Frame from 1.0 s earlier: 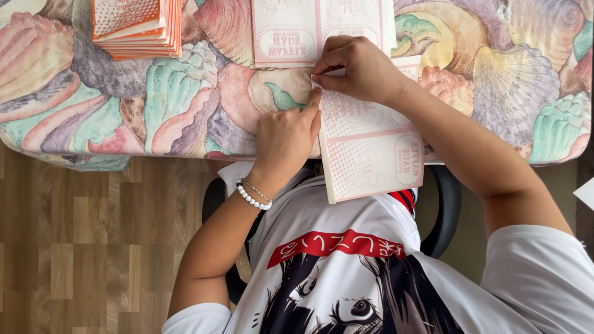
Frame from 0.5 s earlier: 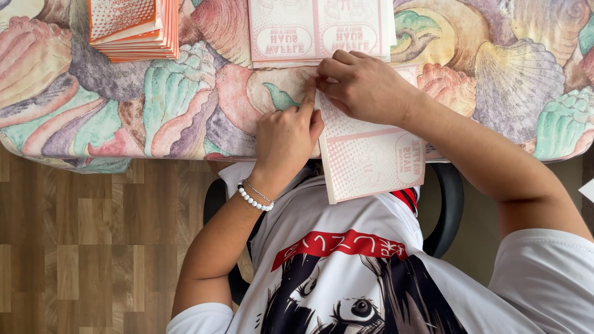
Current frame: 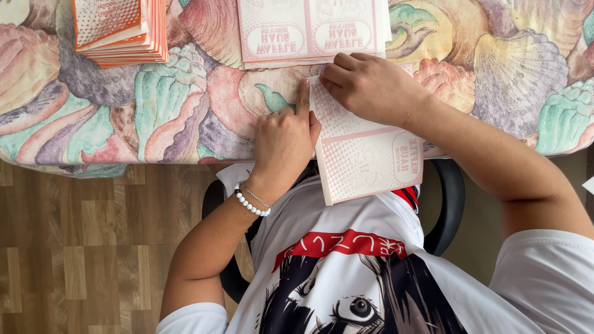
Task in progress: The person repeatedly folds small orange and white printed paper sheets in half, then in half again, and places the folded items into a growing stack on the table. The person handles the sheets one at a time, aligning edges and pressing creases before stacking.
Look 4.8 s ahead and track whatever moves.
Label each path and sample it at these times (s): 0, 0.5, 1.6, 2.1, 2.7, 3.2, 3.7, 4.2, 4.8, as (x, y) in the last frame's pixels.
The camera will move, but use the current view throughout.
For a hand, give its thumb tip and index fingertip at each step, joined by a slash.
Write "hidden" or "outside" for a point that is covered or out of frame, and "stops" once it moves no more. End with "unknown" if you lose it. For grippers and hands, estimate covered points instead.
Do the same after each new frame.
left hand: (311, 116)/(306, 80) (310, 116)/(306, 78) (326, 106)/(331, 69) (333, 89)/(336, 72) (332, 98)/(351, 66) (330, 91)/(351, 69) (345, 95)/(366, 62) (348, 100)/(372, 63) (346, 99)/(368, 67)
right hand: (331, 78)/(340, 84) (332, 78)/(343, 86) (340, 73)/(357, 80) (381, 67)/(370, 63) (382, 70)/(380, 70) (375, 76)/(366, 67) (392, 66)/(398, 68) (394, 66)/(408, 74) (398, 64)/(412, 76)

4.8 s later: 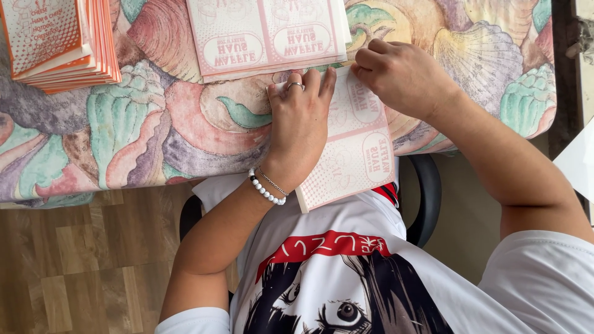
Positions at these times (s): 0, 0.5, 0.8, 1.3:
right hand: (361, 64)/(376, 75) (375, 63)/(376, 65) (400, 55)/(364, 53) (382, 70)/(362, 64)

